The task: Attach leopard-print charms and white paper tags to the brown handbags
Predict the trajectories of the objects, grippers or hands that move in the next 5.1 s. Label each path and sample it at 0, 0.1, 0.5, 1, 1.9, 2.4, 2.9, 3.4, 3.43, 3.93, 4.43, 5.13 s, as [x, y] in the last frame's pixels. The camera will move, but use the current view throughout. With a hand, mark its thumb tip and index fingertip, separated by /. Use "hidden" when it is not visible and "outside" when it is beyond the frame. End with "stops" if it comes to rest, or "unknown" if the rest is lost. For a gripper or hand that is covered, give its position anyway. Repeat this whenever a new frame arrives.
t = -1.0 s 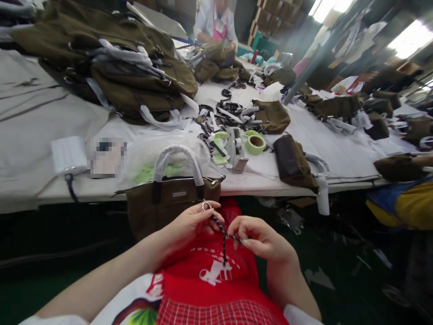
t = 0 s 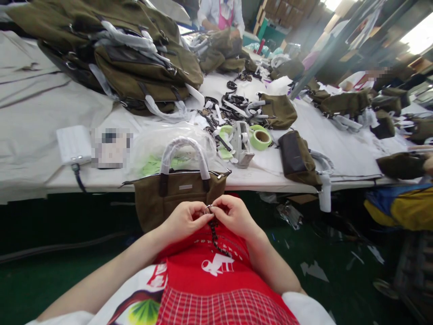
brown handbag with white-wrapped handles: [177, 199] [177, 199] [177, 199] [177, 199] [177, 199] [177, 199] [177, 199] [180, 202] [179, 203] [179, 208] [190, 207] [175, 217]
leopard-print charm with braided cord and ring: [213, 226] [213, 226] [211, 223] [215, 215] [220, 202] [220, 201] [220, 211] [227, 217] [226, 213] [215, 175] [211, 179] [199, 186]
left hand: [213, 217]/[209, 221] [211, 216]/[209, 219] [211, 213]/[210, 211] [212, 206]/[206, 213] [211, 203]/[211, 207] [213, 201]/[214, 205] [215, 203]/[213, 208] [204, 180]/[202, 177] [204, 177]/[199, 173] [210, 168]/[205, 168] [204, 175]/[199, 180] [204, 179]/[204, 179]
right hand: [213, 209]/[211, 211] [212, 207]/[213, 212] [213, 205]/[214, 211] [217, 203]/[213, 209] [217, 201]/[214, 204] [216, 207]/[210, 201] [220, 202]/[215, 212] [218, 197]/[220, 207] [218, 195]/[219, 204] [213, 177]/[211, 184] [201, 187]/[202, 186] [199, 192]/[198, 193]

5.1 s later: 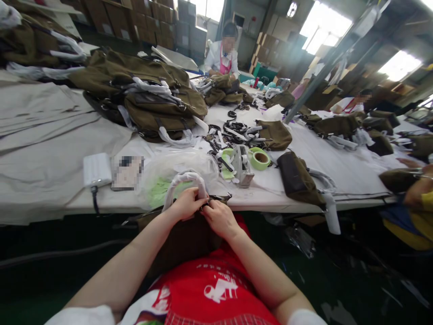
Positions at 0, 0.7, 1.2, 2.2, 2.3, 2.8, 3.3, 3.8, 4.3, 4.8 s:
brown handbag with white-wrapped handles: [180, 237] [182, 230] stops
leopard-print charm with braided cord and ring: [204, 206] [206, 216] [207, 215] [209, 205] [209, 205] [209, 205] [209, 205] [209, 205] [207, 212] [206, 223]
thin dark string: hidden hidden hidden hidden hidden [257, 208] [240, 217] [214, 231] [205, 209] [204, 215]
left hand: [208, 199]/[208, 200] [201, 206]/[200, 209] [201, 205]/[198, 197] [234, 199]/[233, 187] [233, 199]/[233, 187] [240, 210]/[243, 189] [221, 227]/[217, 236] [214, 228]/[210, 240] [205, 207]/[203, 208] [208, 213]/[204, 217]
right hand: [203, 212]/[202, 213] [205, 224]/[204, 214] [251, 199]/[252, 191] [260, 196]/[256, 196] [261, 196]/[258, 196] [272, 205]/[270, 205] [262, 217]/[258, 214] [216, 232]/[214, 235] [207, 212]/[204, 215] [209, 218]/[206, 222]

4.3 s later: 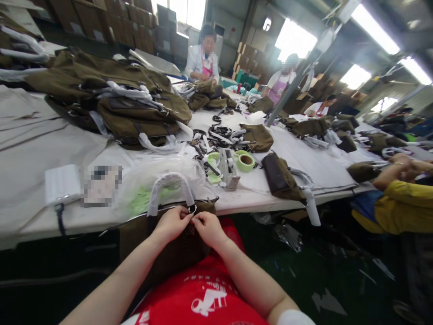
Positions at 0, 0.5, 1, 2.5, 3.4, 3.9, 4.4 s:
leopard-print charm with braided cord and ring: [192, 220] [190, 232] [185, 241] [180, 239] [183, 231] [187, 236] [183, 237]
left hand: [191, 215]/[189, 217] [194, 221]/[190, 226] [190, 232]/[190, 230] [187, 233]/[189, 227] [186, 230]/[188, 223] [186, 227]/[189, 226] [184, 228]/[188, 228]
right hand: [193, 220]/[190, 224] [196, 226]/[192, 231] [201, 232]/[198, 235] [198, 230]/[191, 229] [193, 225]/[188, 230] [194, 222]/[192, 227] [193, 225]/[192, 231]

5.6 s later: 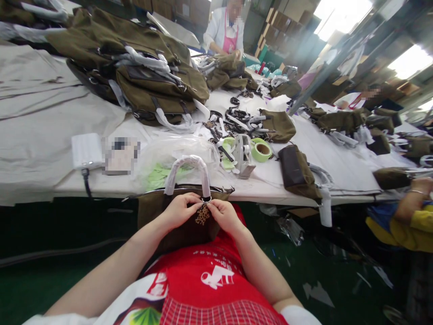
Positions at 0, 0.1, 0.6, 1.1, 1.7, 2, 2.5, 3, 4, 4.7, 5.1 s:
leopard-print charm with braided cord and ring: [202, 214] [203, 214] [202, 208] [200, 207] [202, 206] [202, 206] [200, 205] [202, 209] [201, 205] [205, 216] [204, 217]
left hand: [203, 204]/[206, 208] [203, 203]/[204, 207] [199, 202]/[199, 208] [196, 197]/[198, 196] [197, 201]/[201, 199] [198, 200]/[199, 200] [197, 197]/[193, 191] [203, 201]/[195, 194] [198, 191]/[198, 194] [210, 206]/[209, 209] [208, 206]/[208, 210]
right hand: [208, 205]/[205, 212] [209, 205]/[205, 211] [204, 204]/[200, 204] [206, 204]/[205, 207] [209, 199]/[209, 198] [206, 195]/[207, 203] [206, 196]/[205, 200] [205, 199]/[209, 204] [204, 199]/[207, 196] [208, 210]/[205, 211] [208, 211]/[204, 211]

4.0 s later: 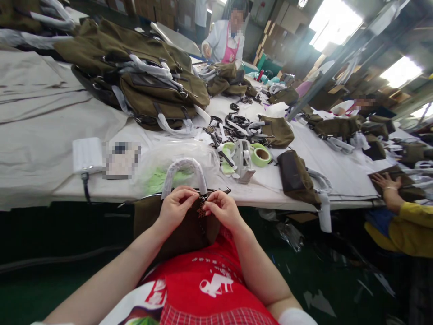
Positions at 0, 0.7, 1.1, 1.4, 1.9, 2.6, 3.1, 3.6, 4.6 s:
leopard-print charm with braided cord and ring: [202, 210] [206, 221] [205, 223] [205, 223] [201, 212] [204, 210] [200, 210] [203, 217] [194, 210]
left hand: [199, 196]/[198, 198] [210, 211]/[210, 214] [209, 211]/[209, 215] [209, 214]/[209, 219] [196, 204]/[197, 202] [202, 208]/[201, 207] [203, 212]/[203, 208] [207, 210]/[205, 213] [197, 204]/[193, 204]
right hand: [205, 203]/[207, 201] [209, 215]/[205, 216] [209, 216]/[204, 216] [208, 217]/[206, 222] [209, 209]/[211, 209] [205, 209]/[207, 207] [199, 205]/[197, 212] [204, 214]/[199, 217] [276, 186]/[273, 182]

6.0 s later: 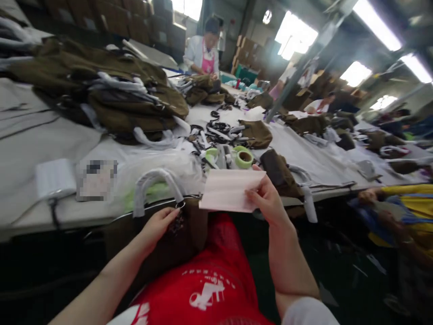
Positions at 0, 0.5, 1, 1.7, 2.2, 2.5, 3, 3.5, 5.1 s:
leopard-print charm with braided cord and ring: [177, 221] [162, 217] [175, 221] [179, 220] [186, 222] [179, 222] [175, 228] [169, 227] [170, 233]
white paper sheet: [230, 190] [202, 245] [175, 249] [170, 244] [179, 239] [179, 238] [178, 237] [168, 234] [175, 240]
left hand: [182, 209]/[180, 218] [175, 197]/[174, 205] [182, 206]/[177, 211] [169, 216]/[173, 218] [185, 218]/[186, 215] [181, 211]/[183, 214] [184, 213]/[184, 211] [180, 211]/[180, 212] [178, 213]/[178, 219]
right hand: [248, 190]/[253, 168] [208, 215]/[207, 217] [184, 209]/[178, 210] [184, 209]/[184, 207] [185, 213]/[192, 216] [178, 207]/[186, 212] [187, 202]/[179, 214] [159, 287]/[165, 285] [178, 210]/[178, 215]

